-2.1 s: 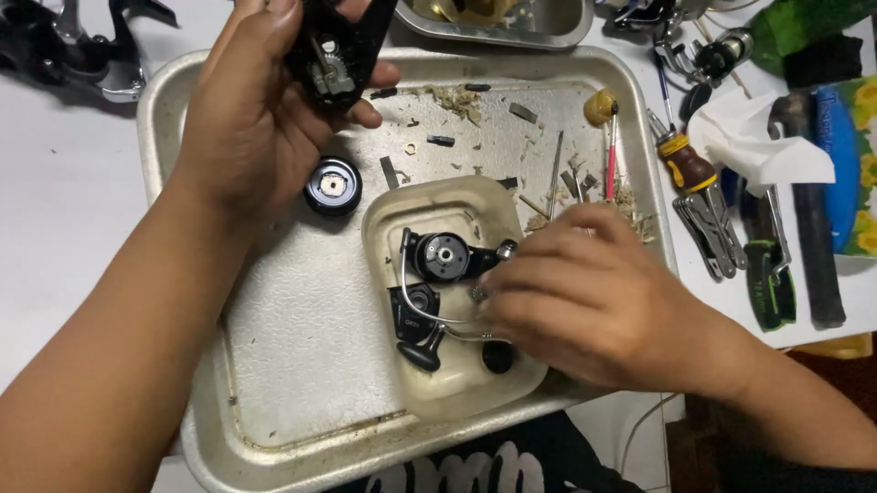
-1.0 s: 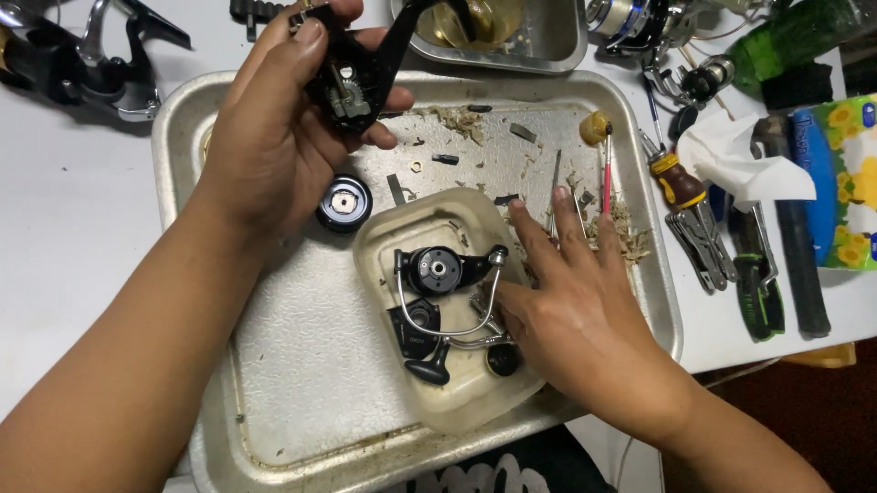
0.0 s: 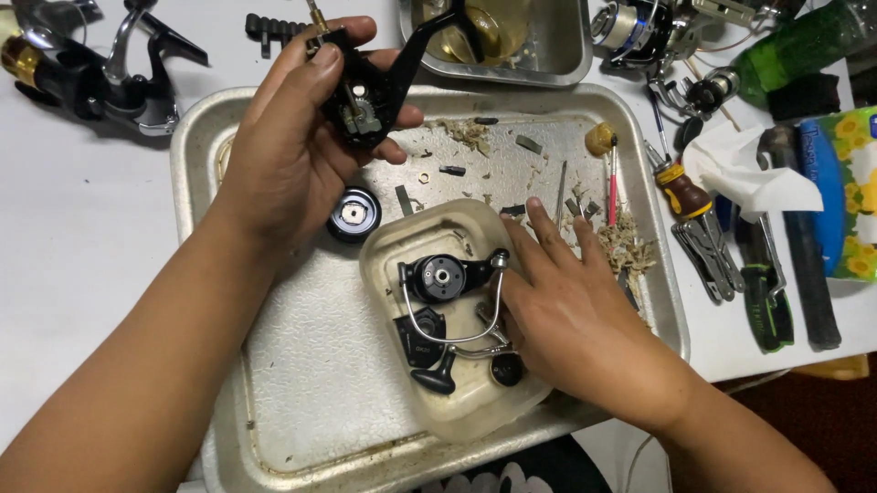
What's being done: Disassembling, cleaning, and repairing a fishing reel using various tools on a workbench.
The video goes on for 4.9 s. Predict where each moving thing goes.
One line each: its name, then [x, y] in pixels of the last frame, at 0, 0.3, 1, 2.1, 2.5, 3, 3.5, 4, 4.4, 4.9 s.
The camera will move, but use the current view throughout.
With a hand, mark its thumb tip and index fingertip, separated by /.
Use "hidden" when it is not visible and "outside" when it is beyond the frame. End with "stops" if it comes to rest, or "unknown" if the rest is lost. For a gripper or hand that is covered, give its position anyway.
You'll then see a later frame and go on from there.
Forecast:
black fishing reel body: [359, 93] [360, 94] [363, 93] [376, 94] [381, 98] [376, 104] [392, 121] [389, 126] stops
thin metal pin: hidden hidden hidden [454, 130] [482, 125] [501, 148] hidden hidden hidden hidden
left hand: [331, 56]/[367, 29] [332, 56]/[367, 29] [336, 60]/[366, 31] [394, 134]/[392, 40] [390, 128]/[393, 43] [377, 125]/[393, 50] [392, 132]/[408, 58] [391, 148]/[415, 69] stops
right hand: [514, 314]/[517, 291] [504, 313]/[511, 299] [498, 316]/[516, 310] [463, 129]/[459, 140] [496, 120]/[503, 128] [518, 147]/[508, 134] [459, 145]/[434, 122] [423, 130]/[399, 129] [421, 149]/[396, 129] [433, 115]/[412, 127]

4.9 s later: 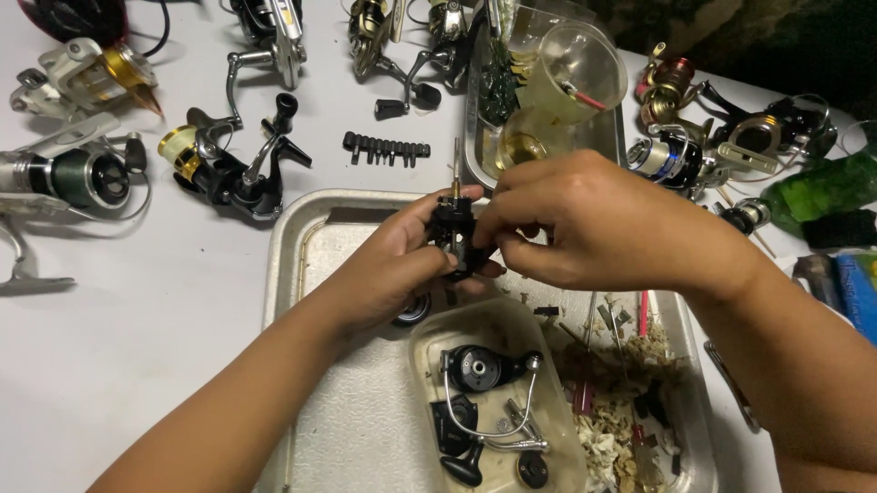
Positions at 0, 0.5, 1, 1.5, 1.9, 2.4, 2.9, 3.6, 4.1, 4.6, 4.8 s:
black fishing reel body: [458, 238] [454, 235] [454, 236] [460, 238] [461, 239] [462, 242] [458, 237] [422, 195] [413, 191] [405, 184] [409, 184]
left hand: [454, 260]/[482, 191] [458, 261]/[483, 199] [462, 264]/[482, 192] [458, 261]/[482, 192] [459, 263]/[485, 194] [464, 266]/[487, 196] [472, 255]/[480, 190] [422, 212]/[429, 144] [410, 191]/[420, 137] [367, 165]/[409, 127] [371, 168]/[412, 129]
right hand: [497, 241]/[478, 247] [479, 261]/[466, 251] [474, 260]/[465, 249] [488, 277]/[491, 258] [488, 261]/[484, 250] [522, 243]/[498, 235] [526, 251]/[520, 239] [501, 388]/[487, 366] [430, 376]/[460, 371] [459, 372]/[460, 374] [458, 372]/[457, 374]

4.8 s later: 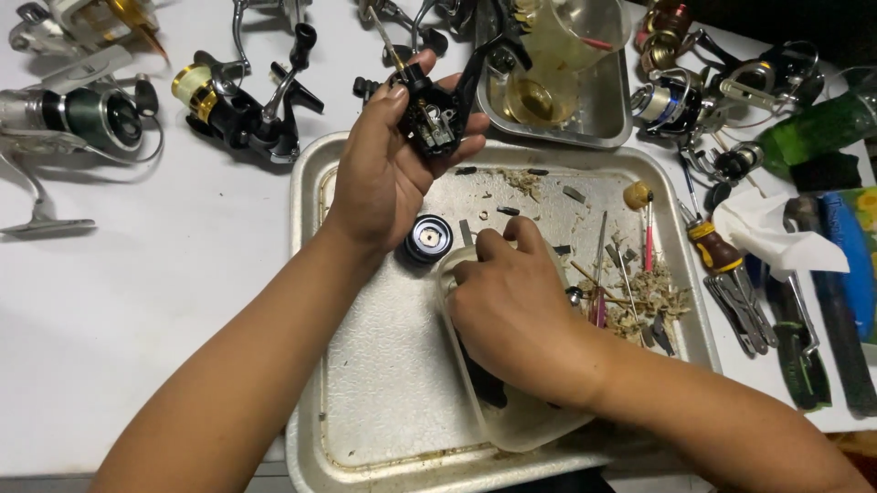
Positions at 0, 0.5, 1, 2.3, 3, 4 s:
black fishing reel body: [432, 114] [435, 117] [467, 137] [487, 165] [486, 170] [487, 175]
left hand: [397, 93]/[432, 59] [410, 100]/[436, 65] [457, 126]/[471, 84] [502, 185]/[509, 116] [501, 187]/[510, 120] [500, 199]/[521, 135]
right hand: [479, 304]/[477, 307] [461, 303]/[484, 311] [546, 191]/[540, 185] [504, 173]/[523, 162] [500, 172]/[523, 170] [522, 176]/[507, 180]

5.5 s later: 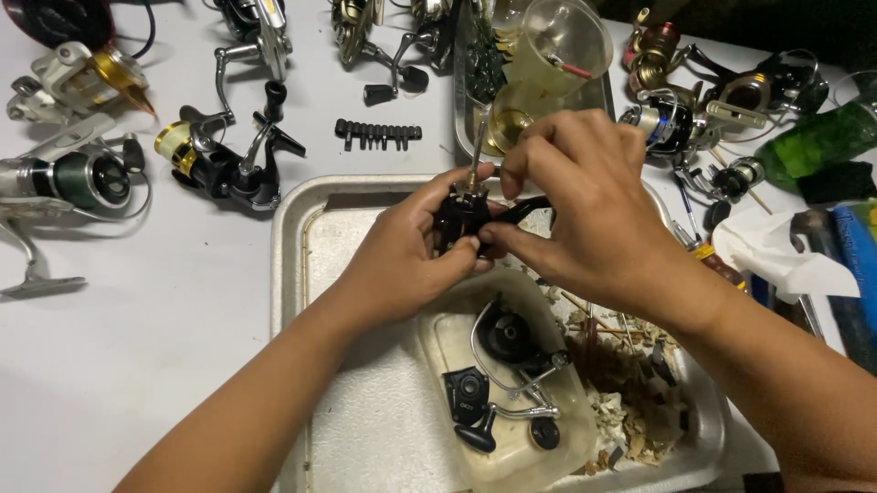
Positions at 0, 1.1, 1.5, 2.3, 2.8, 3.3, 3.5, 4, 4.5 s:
black fishing reel body: [463, 223] [467, 223] [463, 219] [500, 205] [489, 196] [487, 197] stops
long red-handled screwdriver: hidden hidden hidden [638, 354] [638, 354] [641, 359] [644, 361] [773, 342] [638, 277]
left hand: [478, 243]/[495, 168] [484, 246]/[496, 177] [473, 239]/[488, 176] [511, 221]/[530, 170] [498, 217]/[516, 161] [494, 225]/[512, 163] [495, 219]/[512, 162] stops
right hand: [486, 231]/[513, 191] [489, 239]/[495, 138] [539, 212]/[551, 126] [647, 401]/[652, 387] [650, 385]/[655, 356] [654, 412]/[661, 388] [659, 421]/[657, 378] [807, 367]/[818, 339] [662, 291]/[663, 287]

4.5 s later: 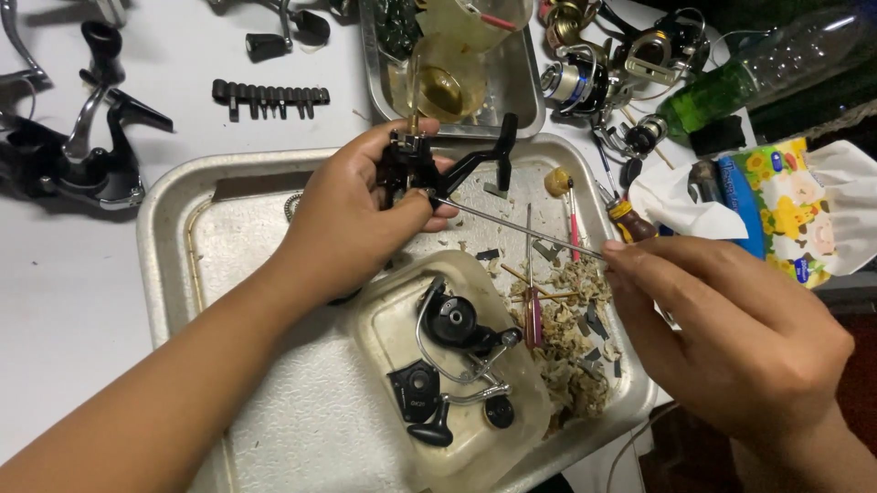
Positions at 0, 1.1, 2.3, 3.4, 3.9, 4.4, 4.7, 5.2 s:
long red-handled screwdriver: [592, 255] [571, 265] [565, 260] [569, 255] [574, 260] [566, 257] [572, 258] [578, 255]
left hand: [427, 198]/[437, 130] [424, 191]/[437, 126] [426, 193]/[435, 123] [426, 203]/[435, 130] [429, 205]/[435, 126] [443, 214]/[440, 126] stops
right hand: [617, 268]/[617, 263] [604, 316]/[578, 274] [568, 310]/[589, 276] [597, 304]/[584, 261] [627, 373]/[583, 285] [584, 312]/[590, 263] [602, 322]/[586, 265] [609, 321]/[589, 256]

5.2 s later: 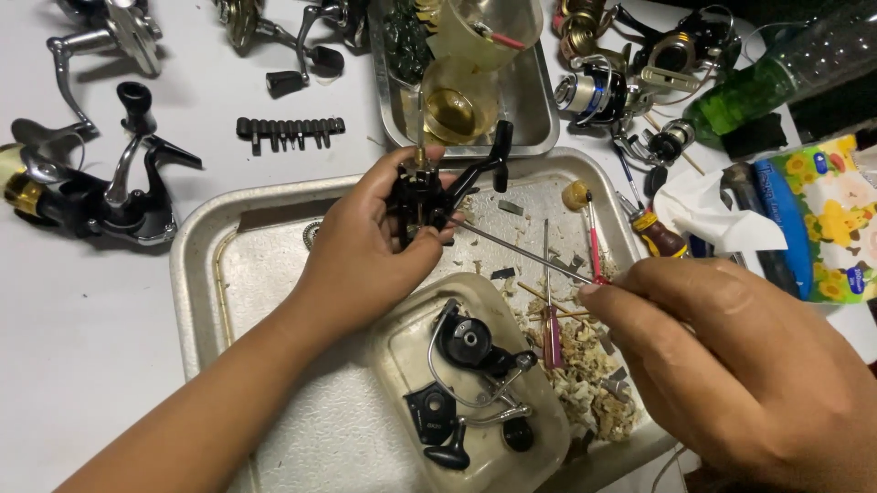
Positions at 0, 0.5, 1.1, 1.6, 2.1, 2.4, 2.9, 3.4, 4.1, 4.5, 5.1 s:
black fishing reel body: [421, 200] [417, 190] [418, 197] [416, 196] [419, 198] [421, 198] [424, 197] [425, 202] [400, 177] [423, 193] [576, 303]
long red-handled screwdriver: [582, 279] [581, 269] [581, 275] [575, 273] [569, 278] [564, 278] [555, 272] [549, 281] [671, 269] [621, 313] [685, 354]
left hand: [453, 234]/[447, 154] [429, 225]/[432, 146] [438, 241]/[438, 157] [434, 240]/[430, 151] [436, 246]/[443, 157] [441, 254]/[447, 156] [446, 255]/[448, 151] [452, 264]/[449, 160] [434, 223]/[398, 131] [421, 246]/[419, 144] [596, 323]/[565, 248]
right hand: [618, 346]/[593, 281] [609, 311]/[604, 271] [618, 327]/[601, 278] [602, 319]/[596, 276] [606, 319]/[585, 285] [591, 312]/[576, 278] [577, 311]/[552, 263] [567, 313]/[546, 269] [711, 324]/[675, 269] [624, 353]/[630, 307] [728, 296]/[709, 222]

